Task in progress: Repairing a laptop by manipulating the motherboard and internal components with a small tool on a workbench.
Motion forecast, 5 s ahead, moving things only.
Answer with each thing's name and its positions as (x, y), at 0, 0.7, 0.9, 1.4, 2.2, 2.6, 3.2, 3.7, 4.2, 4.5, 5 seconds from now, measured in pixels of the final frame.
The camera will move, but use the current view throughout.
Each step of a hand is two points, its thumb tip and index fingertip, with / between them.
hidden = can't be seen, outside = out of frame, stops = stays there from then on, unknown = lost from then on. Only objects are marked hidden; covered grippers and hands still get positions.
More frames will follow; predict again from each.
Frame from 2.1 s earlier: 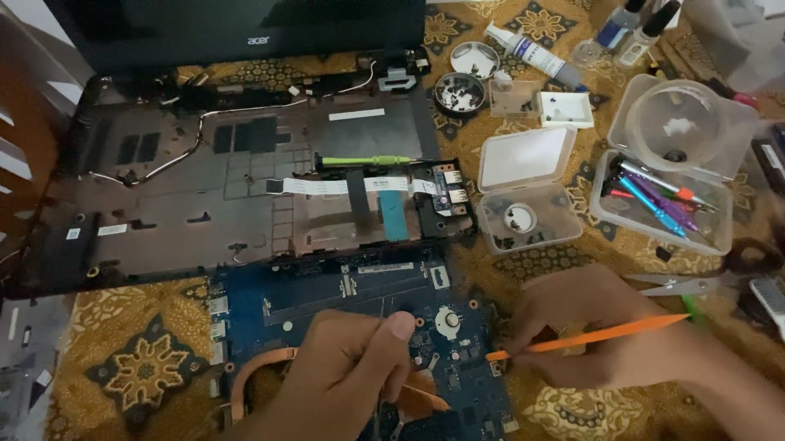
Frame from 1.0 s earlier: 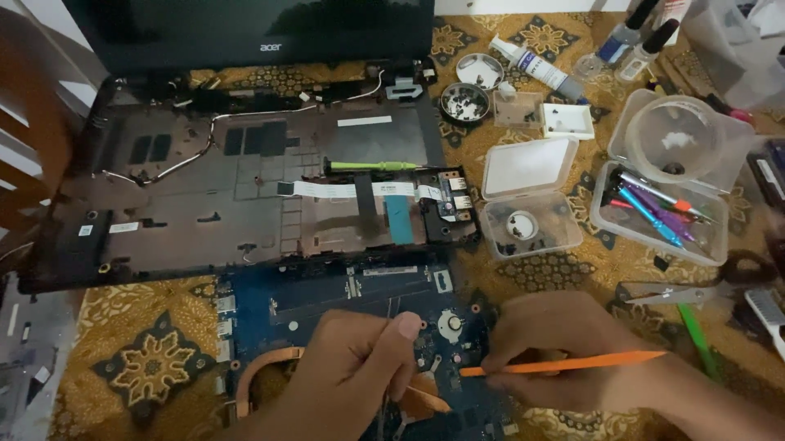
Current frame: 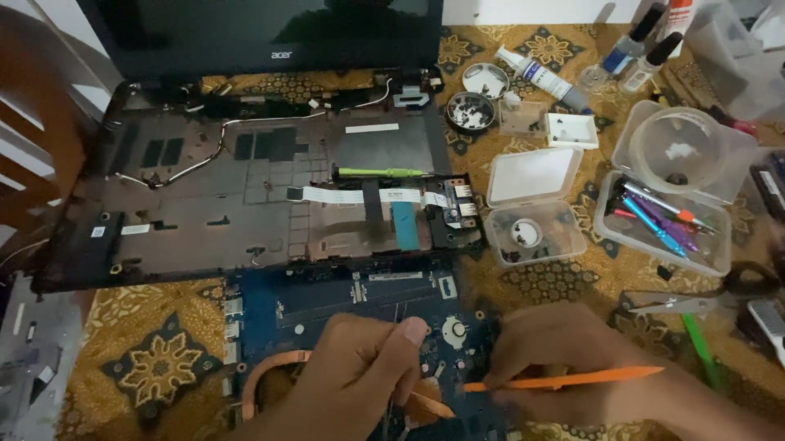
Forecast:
orange plastic spudger: (564, 380) (567, 376) (555, 385) (563, 383) (557, 380) (567, 380) (562, 381) (571, 370) (571, 371) (573, 371) (580, 366)
right hand: (490, 392)/(482, 391) (489, 389)/(480, 383) (479, 398)/(473, 395) (485, 394)/(486, 397) (479, 395)/(481, 398) (495, 385)/(489, 395) (490, 393)/(487, 401) (499, 385)/(492, 387) (501, 380)/(494, 390) (507, 371)/(492, 385) (512, 370)/(499, 385)

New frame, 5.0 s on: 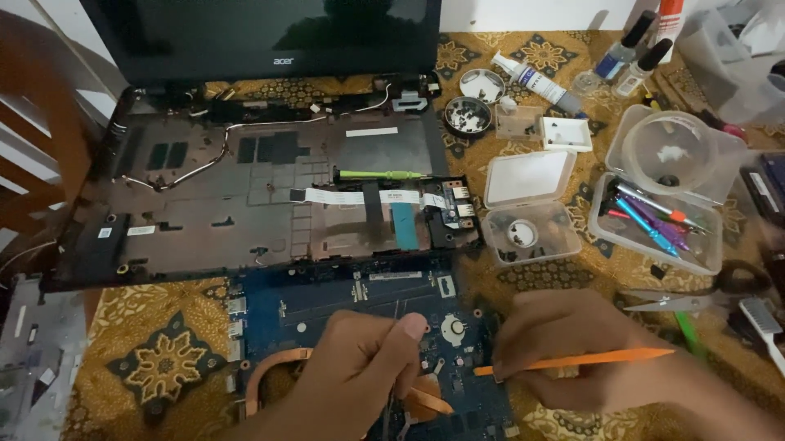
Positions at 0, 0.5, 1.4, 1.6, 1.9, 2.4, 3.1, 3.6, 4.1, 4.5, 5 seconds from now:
orange plastic spudger: (574, 360) (584, 356) (580, 284) (581, 316) (550, 380) (557, 385) (544, 383) (534, 386) (487, 371) (473, 376) (406, 382)
metal tweezers: (395, 370) (395, 371) (385, 370) (353, 351) (235, 339) hidden hidden (245, 298) (245, 287) (236, 281) (224, 285)
left hand: (421, 315)/(393, 392) (423, 316)/(396, 395) (410, 309)/(396, 389) (370, 313)/(365, 381) (218, 265)/(258, 341) (315, 336)/(300, 367) (262, 295)/(245, 349) (253, 298)/(232, 340) (253, 287)/(237, 329) (249, 278)/(218, 322) (239, 280)/(216, 317)
right hand: (509, 366)/(496, 380) (523, 362)/(507, 378) (540, 305)/(523, 332) (530, 327)/(521, 355) (485, 372)/(471, 349) (476, 367)/(465, 364) (468, 375)/(450, 355) (454, 381)/(434, 364) (421, 351)/(409, 349) (402, 360)/(389, 340) (360, 344)/(356, 335)

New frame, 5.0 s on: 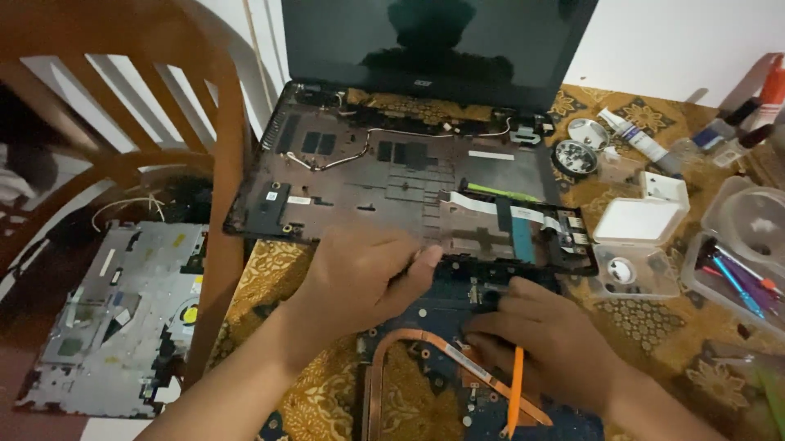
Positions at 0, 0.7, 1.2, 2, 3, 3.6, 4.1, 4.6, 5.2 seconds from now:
orange plastic spudger: (516, 382) (537, 382) (535, 405) (549, 396) (519, 389) (444, 408) (561, 397) (542, 435) (538, 435)
right hand: (474, 340)/(467, 332) (489, 340)/(484, 325) (496, 417)/(506, 396) (517, 367)/(521, 361) (485, 382)/(481, 387) (442, 390)/(424, 341) (525, 357)/(516, 363) (489, 434)/(468, 402) (485, 424)/(470, 392)

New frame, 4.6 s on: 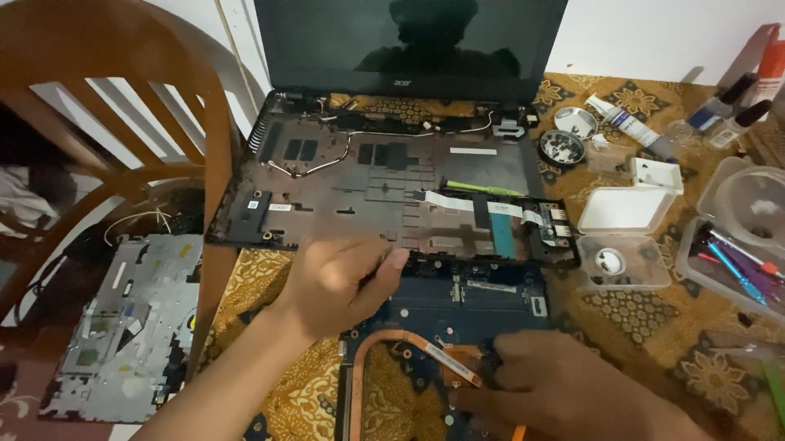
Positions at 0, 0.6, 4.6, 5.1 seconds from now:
orange plastic spudger: (519, 432) (518, 432) hidden (524, 390)
metal tweezers: hidden hidden (400, 298) (385, 263)
left hand: (400, 256)/(366, 288) (402, 257)/(363, 290) (401, 306)/(381, 314) (390, 269)/(390, 268)

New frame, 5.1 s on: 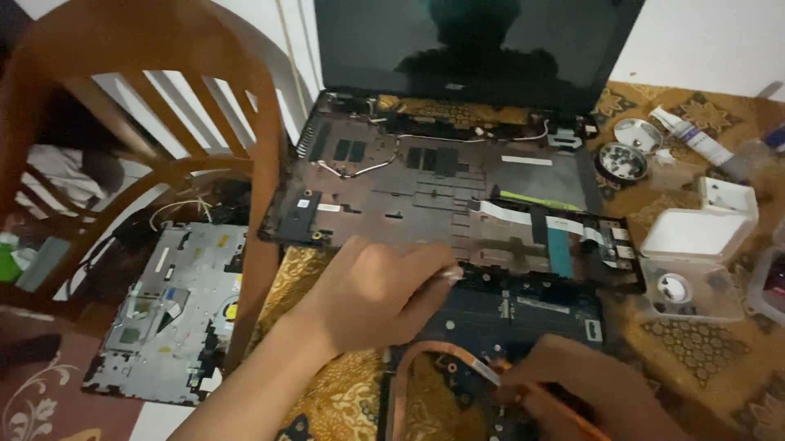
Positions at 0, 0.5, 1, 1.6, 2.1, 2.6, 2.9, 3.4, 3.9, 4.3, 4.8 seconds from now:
orange plastic spudger: (570, 414) (593, 368) (577, 359) (501, 339) (501, 354) (472, 321) (454, 322) (535, 285) (486, 340) (484, 340) (473, 342)
metal tweezers: (442, 273) (431, 267) (434, 266) (423, 265) (434, 270) (398, 243) (388, 234) (394, 233) stops
left hand: (447, 280)/(445, 278) (441, 262)/(419, 279) (442, 261)/(414, 280) (437, 261)/(407, 279) (441, 267)/(418, 280) (405, 239)/(388, 258) (394, 230)/(381, 252) (402, 229)/(389, 243) (402, 224)/(372, 257) (405, 223)/(377, 252) (405, 218)/(378, 252)
right hand: (509, 390)/(506, 399) (569, 377)/(539, 304) (576, 360)/(576, 324) (494, 357)/(520, 280) (476, 375)/(449, 331) (440, 330)/(426, 321) (426, 339)/(413, 326) (517, 316)/(500, 279) (509, 370)/(481, 328) (512, 376)/(498, 343) (483, 391)/(470, 329)

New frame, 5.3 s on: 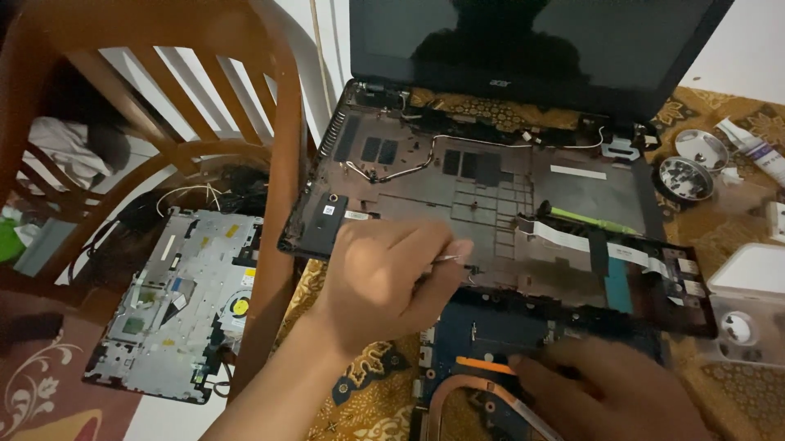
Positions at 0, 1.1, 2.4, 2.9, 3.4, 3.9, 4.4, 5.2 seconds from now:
orange plastic spudger: (505, 369) (530, 401) (770, 316) (732, 394) (678, 401) (652, 416) (647, 416) outside
metal tweezers: (444, 258) (436, 254) hidden (541, 360) (530, 404) (507, 396) (507, 392) (390, 411)
blue motherboard with copper heat pipe: (540, 390) (540, 390) (561, 430) (546, 424) stops
left hand: (461, 244)/(420, 278) (451, 241)/(414, 278) (422, 389)/(454, 394) (532, 361)/(591, 357) (554, 423)/(566, 427) (517, 413)/(529, 422) (520, 415)/(527, 416) (387, 422)/(407, 383)
right hand: (526, 392)/(511, 357) (516, 416)/(524, 377) outside/(750, 322) outside/(716, 388) (695, 375)/(613, 395) (649, 397)/(588, 411) (648, 399)/(582, 405) outside

